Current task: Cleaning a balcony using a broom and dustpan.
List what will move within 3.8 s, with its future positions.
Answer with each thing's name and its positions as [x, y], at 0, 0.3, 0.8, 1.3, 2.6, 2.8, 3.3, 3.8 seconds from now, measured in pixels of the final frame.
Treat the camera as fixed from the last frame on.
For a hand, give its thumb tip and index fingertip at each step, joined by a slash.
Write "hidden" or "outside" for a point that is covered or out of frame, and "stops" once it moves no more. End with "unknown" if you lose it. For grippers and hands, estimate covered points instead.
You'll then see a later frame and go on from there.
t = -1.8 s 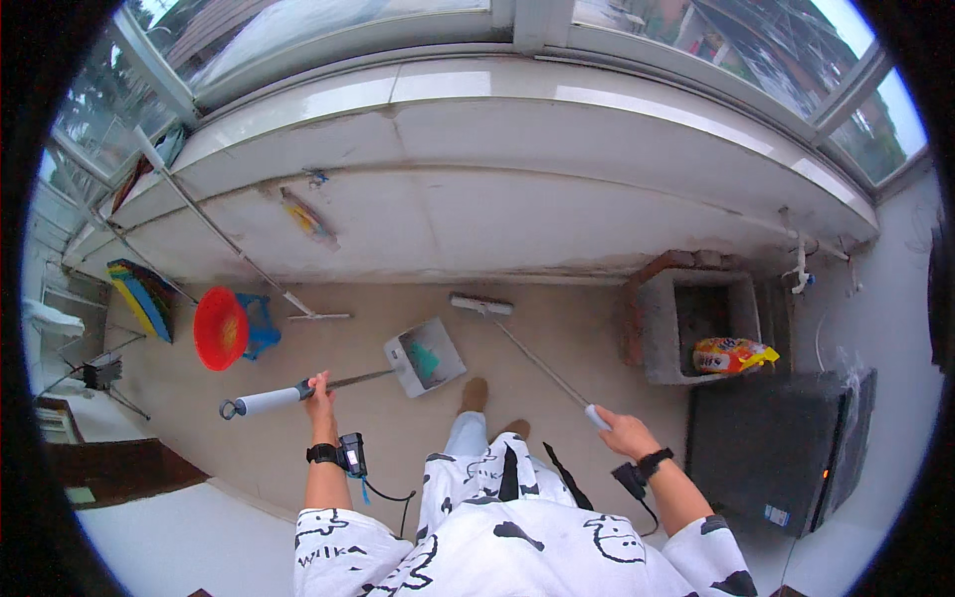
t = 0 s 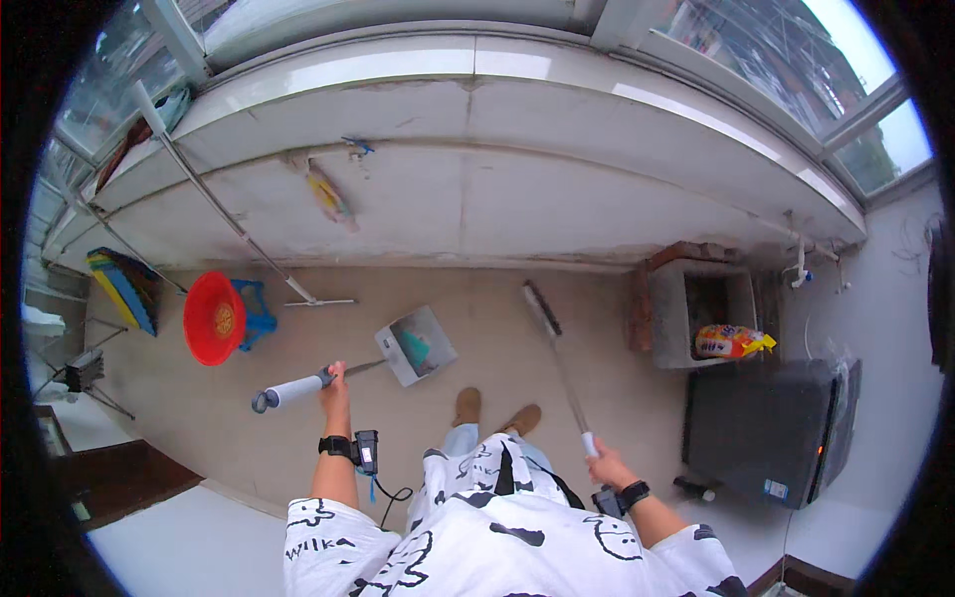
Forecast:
broom with metal handle: [566, 373] [481, 406] [602, 362] [525, 397] [560, 330] [550, 364] [534, 394] [522, 379]
right hand: [586, 458]/[593, 440] [568, 493]/[568, 469] [628, 452]/[635, 431] [579, 478]/[579, 453] [622, 407]/[620, 385] [622, 442]/[621, 418] [580, 483]/[585, 460] [599, 466]/[599, 440]

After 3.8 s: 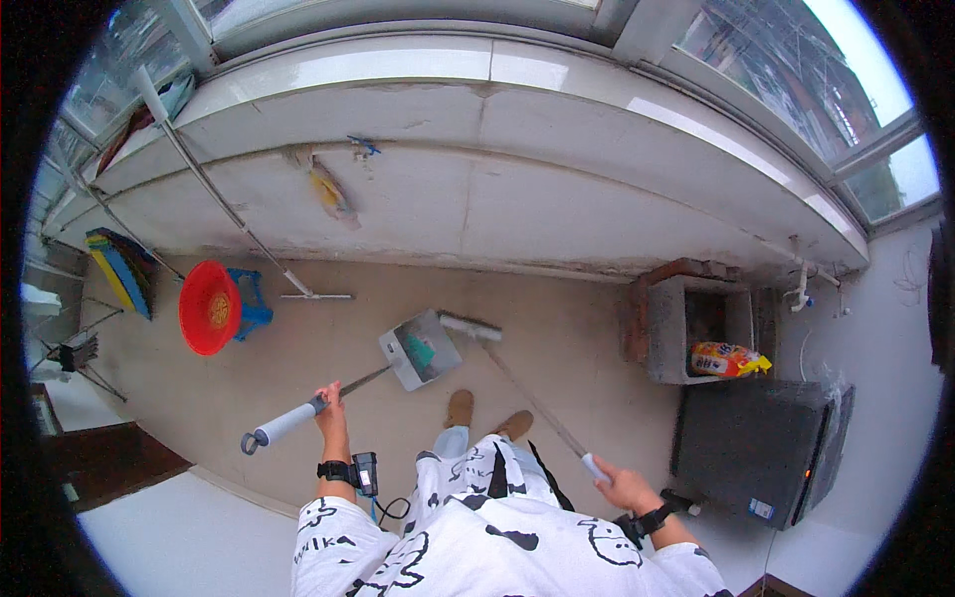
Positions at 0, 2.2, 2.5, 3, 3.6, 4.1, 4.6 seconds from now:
broom with metal handle: [527, 394] [492, 433] [565, 470] [616, 535] [629, 525] [608, 529] [579, 541]
gray long-handled dustpan: [410, 355] [404, 384] [437, 379] [476, 418] [562, 417] [604, 433] [631, 441]
left hand: [331, 385]/[328, 389] [316, 419]/[316, 422] [327, 381]/[326, 386] [345, 403]/[344, 398] [479, 375]/[470, 382] [562, 403]/[555, 407] [564, 432]/[560, 433]
right hand: [597, 484]/[598, 459] [581, 512]/[580, 488] [595, 589]/[600, 575] outside outside outside outside

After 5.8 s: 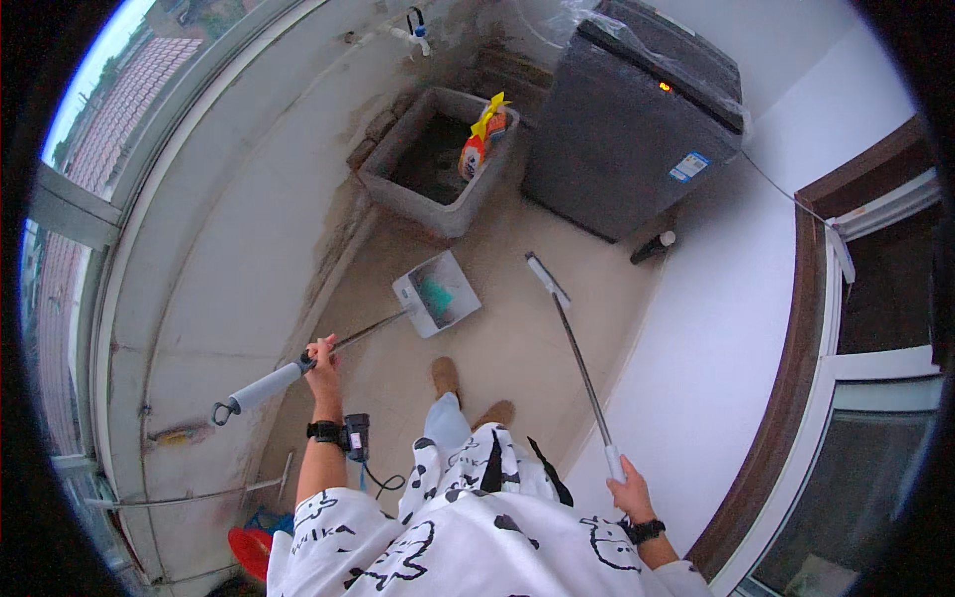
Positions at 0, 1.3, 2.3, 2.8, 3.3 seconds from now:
broom with metal handle: [582, 367] [565, 399] [630, 385] [678, 351] [724, 265]
gray long-handled dustpan: [428, 298] [402, 365] [439, 352] [456, 343] [699, 213]
left hand: [322, 339]/[324, 348] [322, 381]/[325, 385] [299, 375]/[303, 376] [377, 349]/[366, 359] [704, 292]/[713, 269]
right hand: [610, 481]/[626, 456] [592, 511]/[605, 488] [646, 499]/[647, 485] [705, 451]/[702, 439] [754, 245]/[736, 246]

